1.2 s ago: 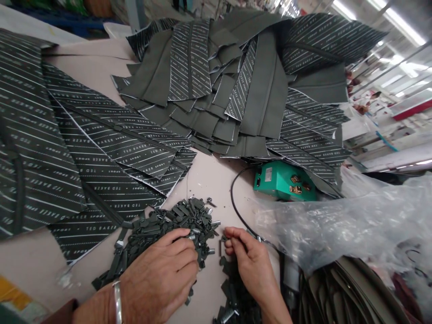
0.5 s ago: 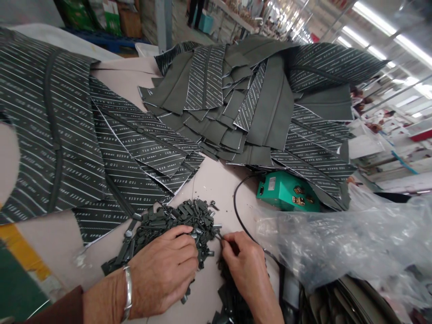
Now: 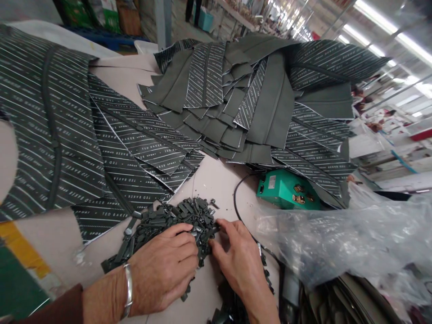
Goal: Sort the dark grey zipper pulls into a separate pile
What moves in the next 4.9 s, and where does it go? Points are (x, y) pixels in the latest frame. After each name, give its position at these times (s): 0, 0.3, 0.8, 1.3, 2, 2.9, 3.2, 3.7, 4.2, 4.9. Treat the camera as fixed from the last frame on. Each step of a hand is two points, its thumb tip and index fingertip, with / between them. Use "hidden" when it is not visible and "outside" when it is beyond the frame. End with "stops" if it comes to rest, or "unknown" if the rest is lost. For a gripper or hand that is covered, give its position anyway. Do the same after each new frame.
dark grey zipper pull: hidden hidden hidden hidden hidden (209, 242) (209, 238) (222, 242) hidden hidden
right hand: (217, 241)/(217, 223) (218, 236)/(215, 231) (226, 237)/(219, 233) (226, 236)/(221, 240) (212, 250)/(206, 236) (218, 248)/(212, 250) (219, 247)/(209, 241) (229, 239)/(226, 234) (212, 246)/(206, 240) (216, 245)/(210, 235)

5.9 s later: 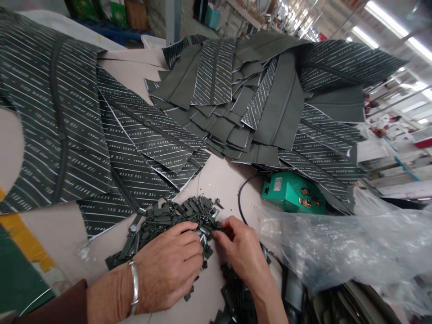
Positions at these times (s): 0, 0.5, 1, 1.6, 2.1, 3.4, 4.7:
dark grey zipper pull: (216, 227) (226, 226) (242, 240) hidden hidden hidden hidden
dark grey zipper pull: (219, 203) (219, 203) (219, 203) (219, 203) (219, 203) (229, 239) hidden
right hand: (218, 232)/(218, 233) (226, 228)/(227, 232) (238, 246)/(238, 242) (228, 234)/(222, 229) (229, 211)/(223, 200) (239, 241)/(235, 245) (238, 236)/(231, 222)

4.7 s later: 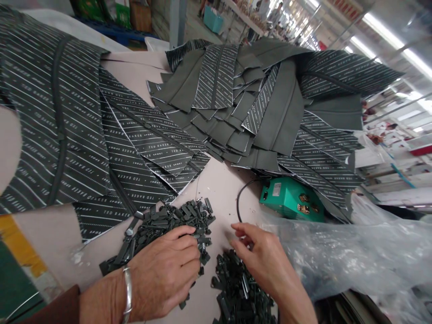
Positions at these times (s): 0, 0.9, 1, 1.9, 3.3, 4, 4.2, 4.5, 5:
dark grey zipper pull: hidden hidden hidden hidden (207, 244) (214, 241) (213, 246) (237, 258) hidden
left hand: (197, 275)/(196, 278) (199, 274)/(197, 277) (198, 274)/(196, 277) (197, 275)/(196, 279) (197, 274)/(195, 279) (198, 275)/(195, 280) (198, 276)/(194, 280) (199, 272)/(195, 278) (189, 280)/(186, 284)
right hand: (236, 243)/(230, 228) (217, 225)/(214, 226) (218, 225)/(215, 228) (215, 233)/(208, 232) (209, 260)/(206, 238) (222, 250)/(213, 240) (220, 251)/(215, 246) (244, 263)/(238, 262) (213, 267)/(207, 267)

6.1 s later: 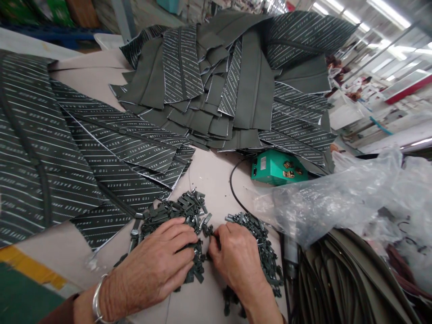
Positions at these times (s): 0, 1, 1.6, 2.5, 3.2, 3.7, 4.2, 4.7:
dark grey zipper pull: hidden (210, 254) (220, 262) hidden hidden hidden hidden hidden
dark grey zipper pull: hidden hidden hidden (198, 270) (202, 272) (207, 274) hidden hidden
left hand: (193, 260)/(192, 267) (192, 258)/(192, 264) (192, 258)/(192, 263) (181, 253)/(183, 260) (181, 254)/(185, 258) (182, 254)/(186, 257) (180, 256)/(186, 259) (181, 258)/(184, 261)
right hand: (219, 237)/(217, 243) (222, 254)/(208, 239) (229, 255)/(222, 257) (207, 274)/(201, 277) (216, 281)/(204, 273) (219, 282)/(211, 283) (212, 261)/(206, 248) (211, 257)/(209, 259)

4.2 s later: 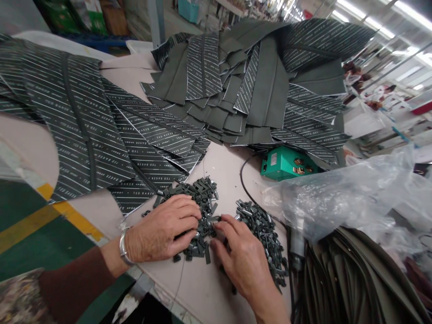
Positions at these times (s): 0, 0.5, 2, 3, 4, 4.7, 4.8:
dark grey zipper pull: hidden hidden hidden hidden (190, 254) (188, 259) (193, 263)
right hand: (221, 240)/(216, 227) (220, 237)/(219, 238) (209, 247)/(208, 239) (209, 242)/(209, 242) (198, 266)/(195, 249) (187, 264)/(191, 264) (195, 265)/(196, 267)

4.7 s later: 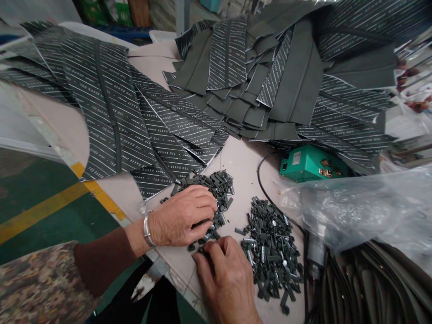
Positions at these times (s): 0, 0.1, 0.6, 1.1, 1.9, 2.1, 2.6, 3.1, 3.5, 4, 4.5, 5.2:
dark grey zipper pull: hidden hidden hidden (216, 223) (223, 223) (227, 221) hidden hidden hidden hidden hidden hidden
dark grey zipper pull: hidden hidden hidden hidden hidden hidden hidden hidden hidden (224, 205) (223, 209) (226, 216)
left hand: (212, 220)/(213, 224) (211, 219)/(212, 224) (208, 214)/(210, 218) (207, 213)/(211, 218) (207, 211)/(212, 215) (207, 211)/(212, 215) (207, 211)/(212, 216) (206, 210)/(212, 215) (207, 209)/(213, 215) (206, 210)/(214, 214) (207, 209)/(213, 215) (206, 210)/(211, 216)
right hand: (201, 254)/(205, 255) (209, 256)/(209, 259) (222, 238)/(224, 218) (221, 229)/(217, 225) (224, 227)/(222, 225) (228, 224)/(225, 228) (241, 226)/(238, 216) (235, 214)/(230, 212) (243, 222)/(237, 224) (230, 213)/(225, 202) (228, 213)/(227, 212) (234, 217)/(227, 214)

